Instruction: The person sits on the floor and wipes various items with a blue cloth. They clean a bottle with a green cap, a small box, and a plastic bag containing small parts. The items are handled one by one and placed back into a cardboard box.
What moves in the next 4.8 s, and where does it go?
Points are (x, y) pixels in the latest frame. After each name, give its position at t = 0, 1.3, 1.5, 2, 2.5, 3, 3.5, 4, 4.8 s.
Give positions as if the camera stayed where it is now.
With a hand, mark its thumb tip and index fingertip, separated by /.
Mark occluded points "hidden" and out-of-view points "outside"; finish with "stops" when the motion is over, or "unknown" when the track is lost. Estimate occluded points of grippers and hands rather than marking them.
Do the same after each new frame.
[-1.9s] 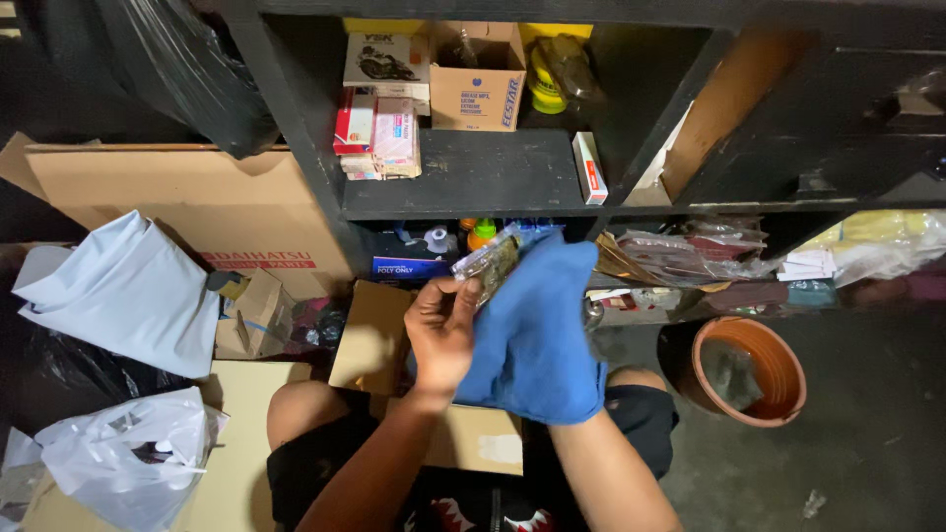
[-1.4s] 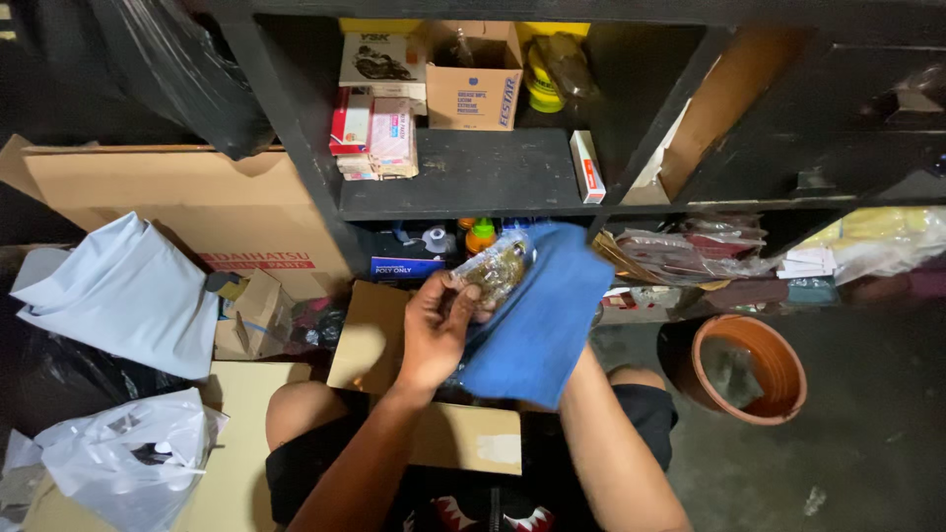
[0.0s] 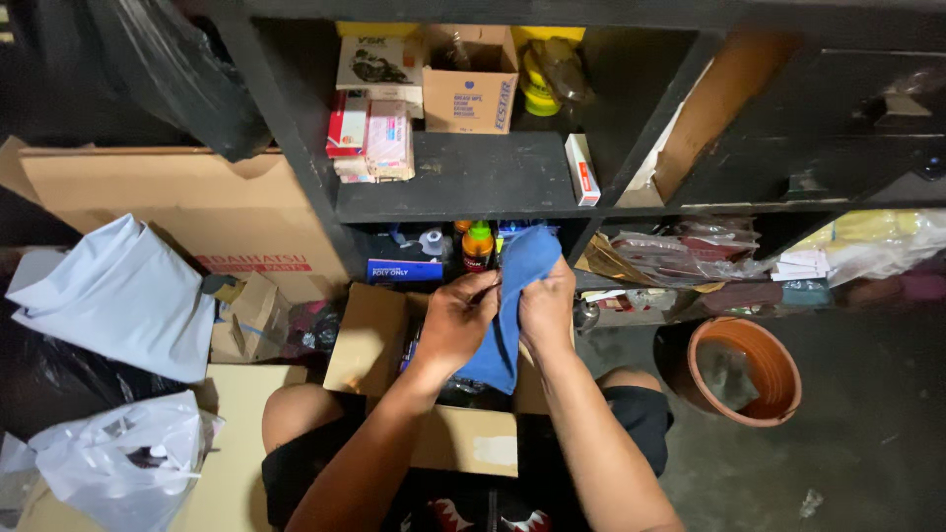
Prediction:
blue cloth: (517, 296) (517, 307) (530, 297) (511, 298) (555, 272) (498, 297) (529, 250) (541, 261) (503, 292)
small clear plastic bag of parts: hidden hidden (496, 244) (492, 248) (469, 234) (471, 256) (482, 260) (496, 282) (468, 115)
left hand: (500, 294)/(505, 279) (499, 280)/(505, 275) (488, 263)/(494, 260) (490, 242)/(498, 248) (437, 237)/(473, 228) (431, 250)/(460, 229) (476, 262)/(490, 270) (491, 266)/(502, 276) (463, 130)/(465, 124)
right hand: (518, 254)/(514, 248) (516, 242)/(512, 239) (503, 235)/(494, 239) (518, 248)/(512, 261) (559, 227)/(527, 218) (492, 253)/(473, 248) (511, 243)/(509, 238) (506, 253)/(495, 260) (509, 273)/(498, 267)

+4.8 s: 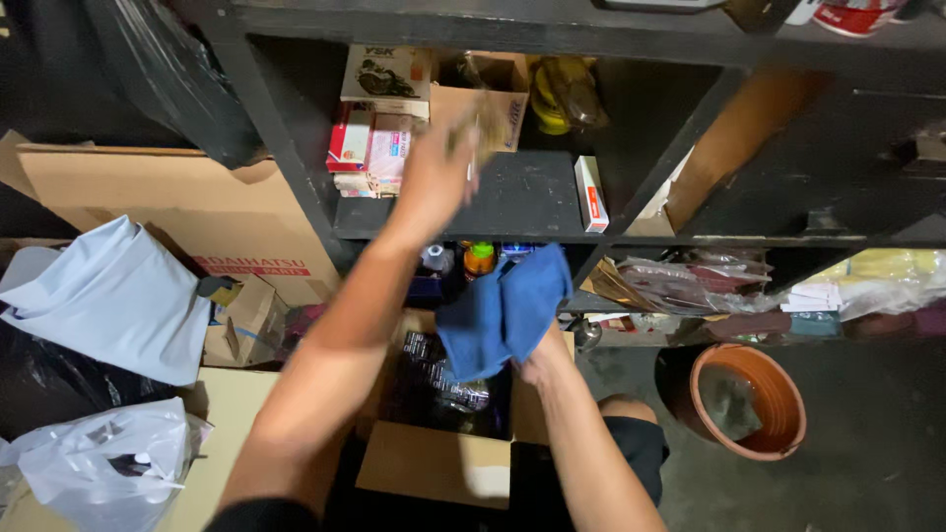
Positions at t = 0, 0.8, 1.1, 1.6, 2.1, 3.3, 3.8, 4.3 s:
blue cloth: (506, 310) (510, 311) (516, 299) (488, 321) (506, 371) (466, 312) stops
left hand: (471, 145)/(473, 139) (509, 355)/(502, 318) (477, 321)/(470, 299) (537, 371)/(551, 328) (416, 310)/(402, 295) (366, 300)/(348, 291) (384, 290)/(375, 286) (391, 237)/(401, 225)
right hand: (512, 291)/(502, 283) (497, 320)/(493, 315) (541, 282)/(537, 284) (513, 324)/(503, 332) (488, 341)/(486, 331) (452, 282)/(458, 260) (445, 274)/(448, 262) (447, 282)/(452, 261)

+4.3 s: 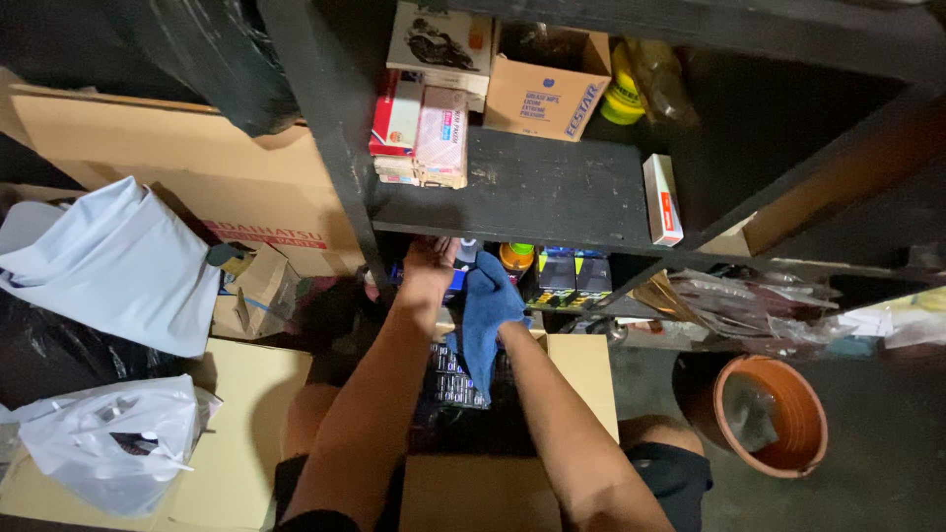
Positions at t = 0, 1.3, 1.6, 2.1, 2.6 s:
left hand: (418, 224)/(429, 212) (490, 168)/(498, 169) (484, 188)/(482, 189) (438, 267)/(403, 253) (410, 297)/(385, 284)

